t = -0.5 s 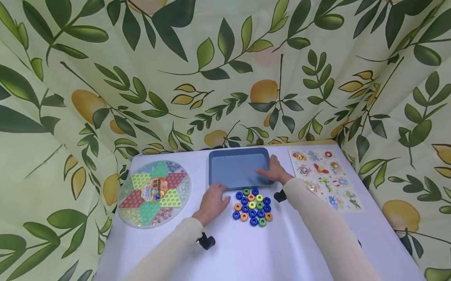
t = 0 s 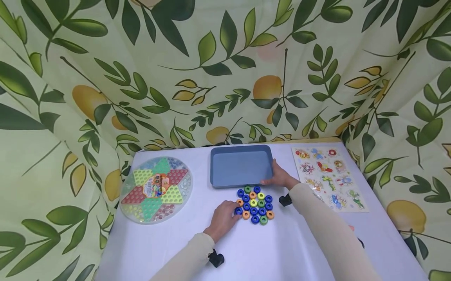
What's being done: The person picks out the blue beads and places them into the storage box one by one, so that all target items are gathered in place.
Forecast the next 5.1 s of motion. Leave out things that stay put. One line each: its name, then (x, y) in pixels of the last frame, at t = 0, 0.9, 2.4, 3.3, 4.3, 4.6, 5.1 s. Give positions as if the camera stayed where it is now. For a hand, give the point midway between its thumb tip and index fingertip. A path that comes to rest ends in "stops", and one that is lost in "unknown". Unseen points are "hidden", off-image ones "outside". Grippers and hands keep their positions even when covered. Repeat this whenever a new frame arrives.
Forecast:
blue ring bead: (238, 211) (221, 162) (222, 168) stops
blue ring bead: (240, 193) (240, 193) (240, 193) (230, 165) stops
blue ring bead: (246, 198) (246, 198) (246, 198) (246, 198) (251, 200) (253, 188) (241, 158)
left hand: (234, 210) (217, 161) (235, 194) (225, 170) (243, 203) (244, 189) (232, 159)

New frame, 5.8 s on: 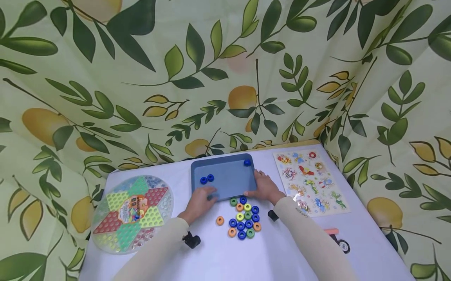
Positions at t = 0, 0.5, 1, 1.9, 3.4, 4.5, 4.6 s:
blue ring bead: (233, 222) (233, 223) (233, 223) (227, 176) stops
blue ring bead: (243, 200) (243, 200) (243, 200) (243, 200) (241, 204) (233, 185) (226, 179)
left hand: (211, 194) (230, 219) (230, 223) (226, 187) (237, 203) (229, 186) (223, 180)

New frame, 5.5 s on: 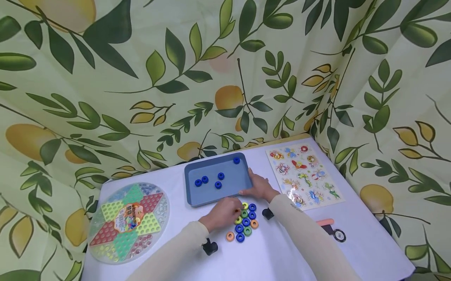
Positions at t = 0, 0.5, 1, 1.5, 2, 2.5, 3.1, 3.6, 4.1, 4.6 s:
blue ring bead: (252, 207) (253, 207) (254, 208) (253, 210) (252, 209) (250, 208) (223, 189) (228, 173) (245, 172) (245, 172)
left hand: (235, 208) (249, 211) (250, 209) (251, 211) (248, 211) (248, 209) (220, 188) (223, 173) (224, 189) (252, 216)

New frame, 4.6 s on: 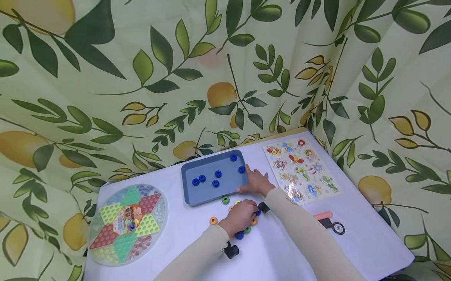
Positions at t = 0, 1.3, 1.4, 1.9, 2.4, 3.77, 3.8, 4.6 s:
blue ring bead: (257, 212) (236, 177) stops
blue ring bead: (238, 226) (238, 226) (238, 226) (238, 225) (241, 224) (224, 184) stops
left hand: (250, 213) (221, 179) (221, 185) (231, 219) (236, 227) (232, 216) (233, 217) (242, 220)

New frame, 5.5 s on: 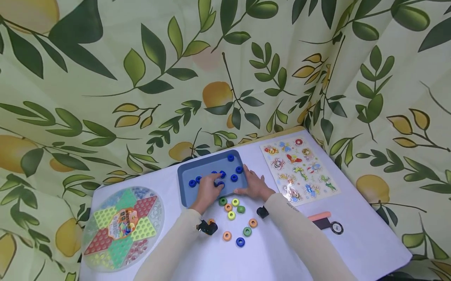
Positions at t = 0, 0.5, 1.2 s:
blue ring bead: (240, 242) (239, 243) (219, 177)
left hand: (217, 181) (236, 244) (215, 179)

